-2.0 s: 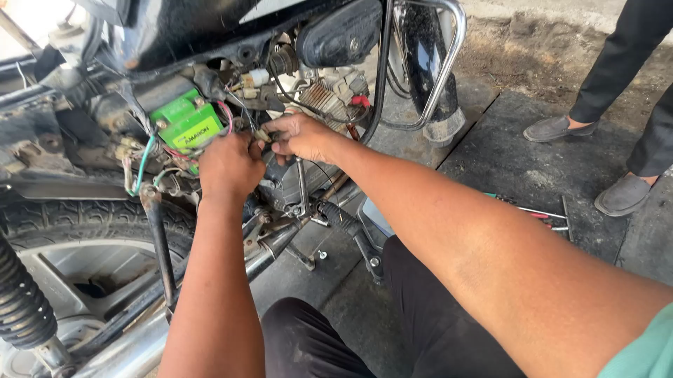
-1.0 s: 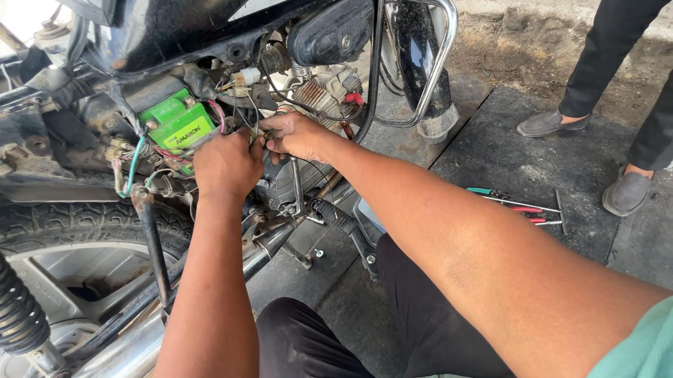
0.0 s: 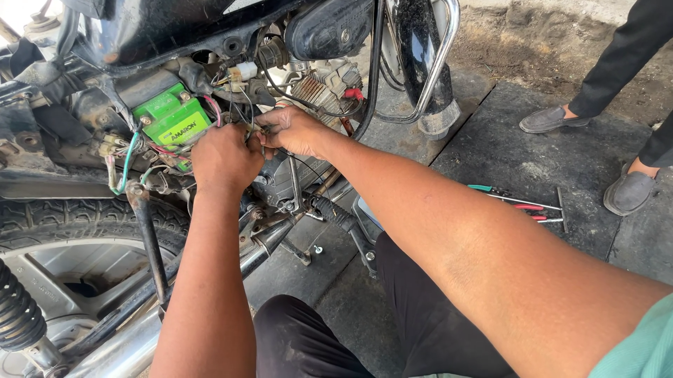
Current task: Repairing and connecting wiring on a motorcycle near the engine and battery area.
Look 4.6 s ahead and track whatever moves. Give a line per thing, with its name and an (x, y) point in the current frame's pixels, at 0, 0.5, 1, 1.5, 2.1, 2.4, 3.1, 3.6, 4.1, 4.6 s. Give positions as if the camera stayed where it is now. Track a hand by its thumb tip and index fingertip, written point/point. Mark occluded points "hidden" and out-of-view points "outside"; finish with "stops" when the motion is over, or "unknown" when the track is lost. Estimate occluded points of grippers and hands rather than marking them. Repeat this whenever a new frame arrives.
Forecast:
thin black jumper wire: (307, 166) (306, 168) (305, 163) (302, 166) (304, 163) (307, 163) (305, 165) (265, 144) (259, 164) (261, 159)
small beige wiring connector: (252, 129) (254, 129) (254, 129) (251, 132) (253, 132) (255, 133) (253, 134) (244, 129) (238, 125) (236, 127)
left hand: (259, 138)/(249, 143) (254, 139)/(245, 141) (255, 138)/(245, 140) (255, 142)/(243, 145) (254, 142)/(244, 133) (255, 143)/(245, 132) (253, 131)/(245, 142) (248, 132)/(243, 154) (251, 161)/(255, 163) (238, 139)/(236, 162)
right hand: (258, 141)/(253, 122) (258, 143)/(249, 128) (262, 146)/(250, 123) (260, 139)/(246, 126) (265, 147)/(251, 124) (261, 146)/(250, 127) (261, 145)/(250, 132) (268, 154)/(256, 146) (266, 169)/(266, 172) (274, 172)/(275, 167)

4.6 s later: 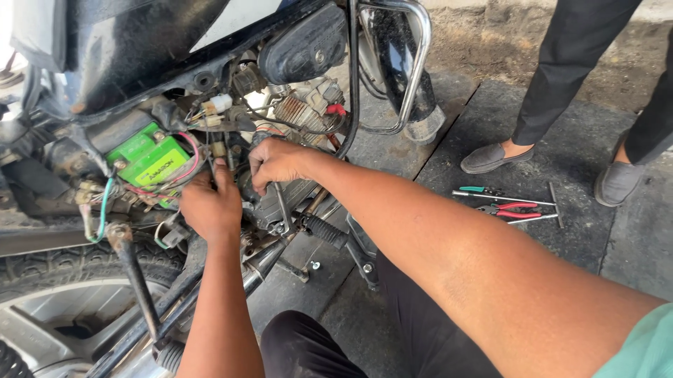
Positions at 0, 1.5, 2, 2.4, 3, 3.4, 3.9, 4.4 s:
thin black jumper wire: (246, 178) (249, 173) (247, 172) (250, 174) (270, 189) (328, 258) (333, 277) (337, 296)
small beige wiring connector: (219, 149) (236, 159) (232, 157) (234, 157) (224, 137) stops
left hand: (221, 161)/(221, 183) (224, 155)/(231, 161) (221, 153)/(230, 158) (222, 152)/(229, 163) (254, 200)/(280, 201) (322, 238)/(336, 263) (397, 263)/(375, 288) (556, 286)/(577, 305)
right hand: (260, 190)/(260, 185) (254, 175)/(258, 181) (258, 174)/(258, 185) (257, 173)/(258, 182) (252, 178)/(252, 186) (252, 176)/(251, 180) (264, 173)/(258, 177) (269, 170)/(262, 174)

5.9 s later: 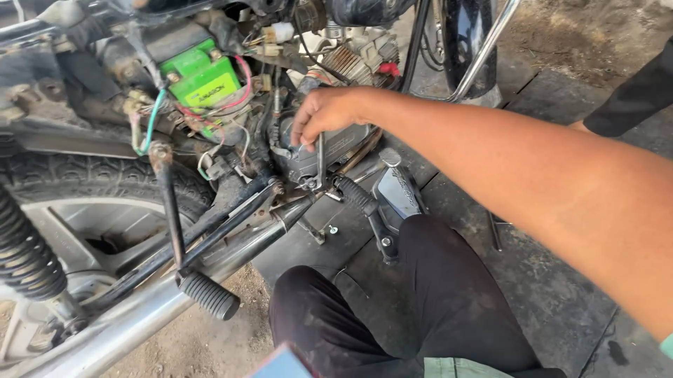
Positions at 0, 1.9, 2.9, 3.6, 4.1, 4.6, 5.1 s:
right hand: (308, 145)/(300, 147) (309, 152)/(296, 156) (311, 155)/(299, 158) (359, 74)/(350, 66) (400, 232)/(401, 234) (355, 271)/(354, 275) (349, 286)/(348, 293)

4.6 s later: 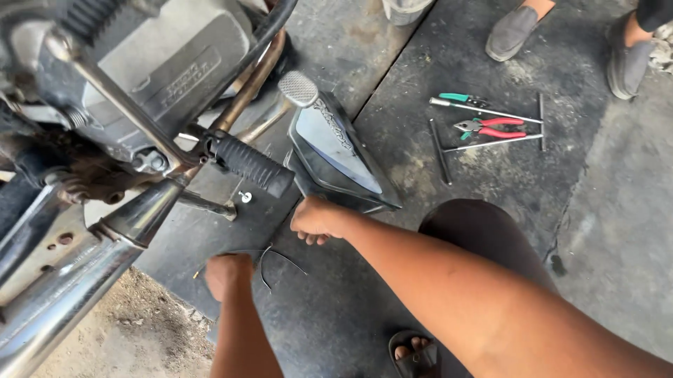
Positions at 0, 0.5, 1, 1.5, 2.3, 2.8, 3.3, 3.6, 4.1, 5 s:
thin black jumper wire: (266, 250) (276, 251) (282, 258) (99, 227) outside outside outside outside outside outside
left hand: (239, 261)/(235, 262) (259, 262)/(260, 257) (261, 235)/(269, 224) (178, 179)/(186, 184) (69, 9)/outside outside outside outside outside outside
right hand: (291, 226)/(291, 230) (288, 244)/(289, 251) (265, 224)/(269, 207) (184, 151)/(181, 146) outside outside (129, 68)/(145, 71) (134, 71)/(147, 75) (133, 82)/(152, 67) (120, 55)/(139, 28)

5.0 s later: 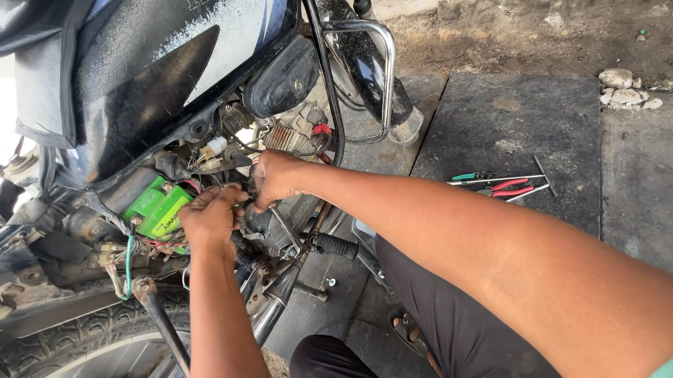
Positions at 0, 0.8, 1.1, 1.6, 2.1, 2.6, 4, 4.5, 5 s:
thin black jumper wire: (250, 200) (250, 203) (251, 203) (255, 203) (251, 204) (249, 206) (247, 198) (246, 205) (241, 217)
left hand: (236, 190)/(232, 185) (227, 181)/(237, 189) (229, 179)/(238, 186) (230, 179)/(241, 188) (230, 179)/(239, 185) (230, 179)/(240, 186) (229, 183)/(235, 198) (228, 185)/(232, 201) (222, 191)/(234, 193)
right hand: (258, 212)/(264, 199) (251, 204)/(254, 202) (250, 201)/(254, 201) (247, 198)/(253, 200) (250, 202)/(251, 202) (246, 203)/(250, 203) (248, 188)/(249, 191) (247, 195)/(255, 203) (252, 211)/(261, 217)

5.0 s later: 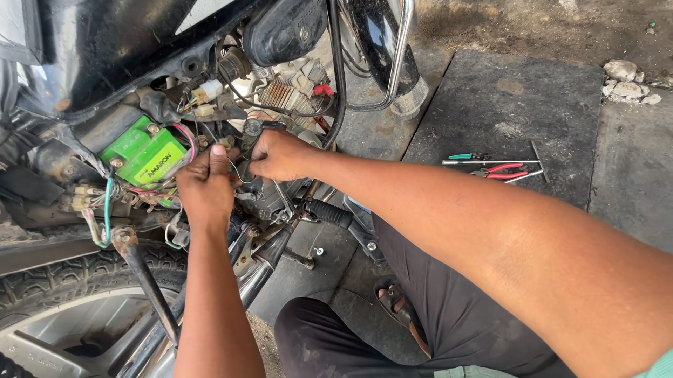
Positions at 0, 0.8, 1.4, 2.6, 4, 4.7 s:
left hand: (220, 144)/(233, 148) (220, 146)/(231, 146) (224, 145)/(235, 150) (224, 147)/(236, 150) (229, 145)/(241, 155) (220, 153)/(226, 162)
right hand: (251, 170)/(260, 177) (248, 184)/(252, 191) (243, 185)/(248, 197) (244, 181)/(249, 193) (252, 165)/(257, 177) (242, 167)/(248, 171)

